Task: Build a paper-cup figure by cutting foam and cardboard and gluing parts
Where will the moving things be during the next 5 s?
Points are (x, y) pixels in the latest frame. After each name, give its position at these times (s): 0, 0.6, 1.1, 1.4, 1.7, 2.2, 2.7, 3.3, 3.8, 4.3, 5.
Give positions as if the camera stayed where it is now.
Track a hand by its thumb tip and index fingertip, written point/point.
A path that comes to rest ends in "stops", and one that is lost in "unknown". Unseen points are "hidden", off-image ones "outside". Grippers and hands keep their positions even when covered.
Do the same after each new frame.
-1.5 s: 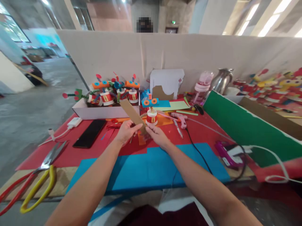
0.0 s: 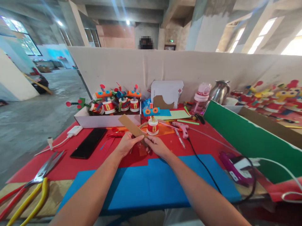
brown and white cardboard strip: (135, 130) (135, 131) (139, 132) (132, 127) (131, 127) (131, 126) (130, 126) (131, 126) (131, 126) (137, 131) (128, 129)
left hand: (144, 136)/(144, 135) (144, 134)/(141, 138) (145, 137)/(140, 142) (141, 133)/(136, 141) (145, 136)/(139, 143) (145, 137)/(140, 142) (146, 137)/(141, 141) (146, 138)/(141, 142) (145, 137)/(140, 144) (146, 139)/(143, 143) (143, 138)/(139, 141)

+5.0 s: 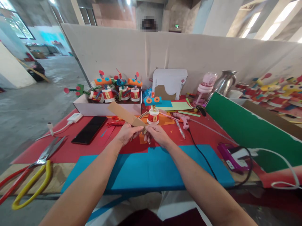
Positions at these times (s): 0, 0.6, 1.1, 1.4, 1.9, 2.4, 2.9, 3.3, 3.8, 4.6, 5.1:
brown and white cardboard strip: (129, 117) (137, 124) (133, 113) (134, 113) (135, 115) (131, 118) (143, 125) (133, 118) stops

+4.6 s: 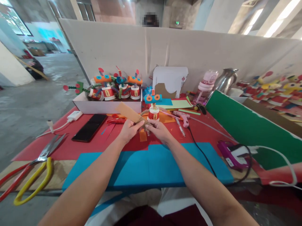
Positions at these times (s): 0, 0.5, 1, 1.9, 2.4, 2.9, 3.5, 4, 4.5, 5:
brown and white cardboard strip: (133, 116) (131, 116) (133, 117) (134, 116) (141, 123) (137, 119) (135, 117) (137, 117) (139, 119) (138, 117)

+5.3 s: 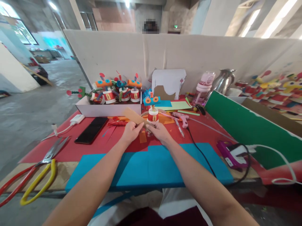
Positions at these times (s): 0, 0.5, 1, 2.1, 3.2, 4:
brown and white cardboard strip: (137, 118) (138, 116) (143, 118) (142, 118) (135, 117) (145, 122)
left hand: (145, 124)/(140, 132) (141, 121)/(140, 121) (144, 123)/(145, 124) (144, 122)/(144, 121) (136, 116)/(134, 116) (144, 125)/(143, 121)
right hand: (146, 123)/(146, 127) (145, 126)/(145, 127) (145, 123)/(144, 125) (145, 123)/(146, 125) (147, 125)/(144, 121) (145, 125)/(144, 122)

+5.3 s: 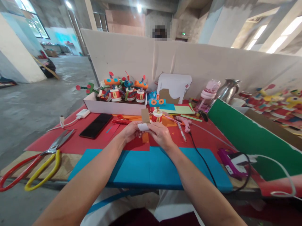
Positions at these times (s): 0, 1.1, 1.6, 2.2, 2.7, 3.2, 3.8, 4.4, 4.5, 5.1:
brown and white cardboard strip: (144, 122) (149, 122) (149, 125) (151, 121) (154, 122) (149, 129) (154, 133) (155, 133) (154, 133) (152, 131)
left hand: (146, 129)/(147, 127) (149, 125)/(149, 121) (149, 124)/(150, 122) (150, 124)/(146, 121) (149, 121)/(147, 126) (146, 124)/(147, 124) (149, 124)/(153, 122) (147, 126)/(152, 126) (148, 126)/(152, 127) (150, 125)/(154, 125)
right hand: (146, 130)/(144, 130) (148, 127)/(153, 128) (148, 128)/(152, 129) (154, 122)/(156, 117) (156, 119)/(153, 115) (150, 124)/(150, 126) (152, 121)/(150, 124) (151, 124)/(150, 126) stops

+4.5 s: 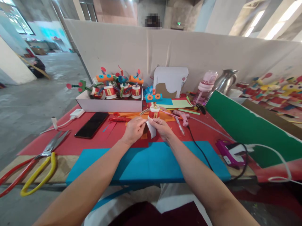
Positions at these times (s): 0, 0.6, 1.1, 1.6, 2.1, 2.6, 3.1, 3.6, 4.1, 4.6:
brown and white cardboard strip: (151, 129) (150, 127) (149, 122) (146, 117) (148, 120) (147, 119) (146, 118) (151, 122) (147, 123) (150, 126)
left hand: (145, 122)/(149, 123) (148, 121)/(152, 120) (146, 119)/(146, 117) (143, 117)/(141, 117) (146, 119)/(144, 119) (145, 118)/(144, 117) (143, 118)/(145, 119) (146, 123)/(150, 116) (146, 124)/(150, 124) (146, 121)/(146, 122)
right hand: (148, 120)/(148, 123) (149, 119)/(148, 123) (150, 119)/(150, 123) (148, 120)/(148, 117) (150, 118)/(152, 123) (150, 119)/(151, 121) (150, 122)/(146, 112) (153, 120)/(152, 121) (151, 120)/(151, 123) (153, 126)/(153, 125)

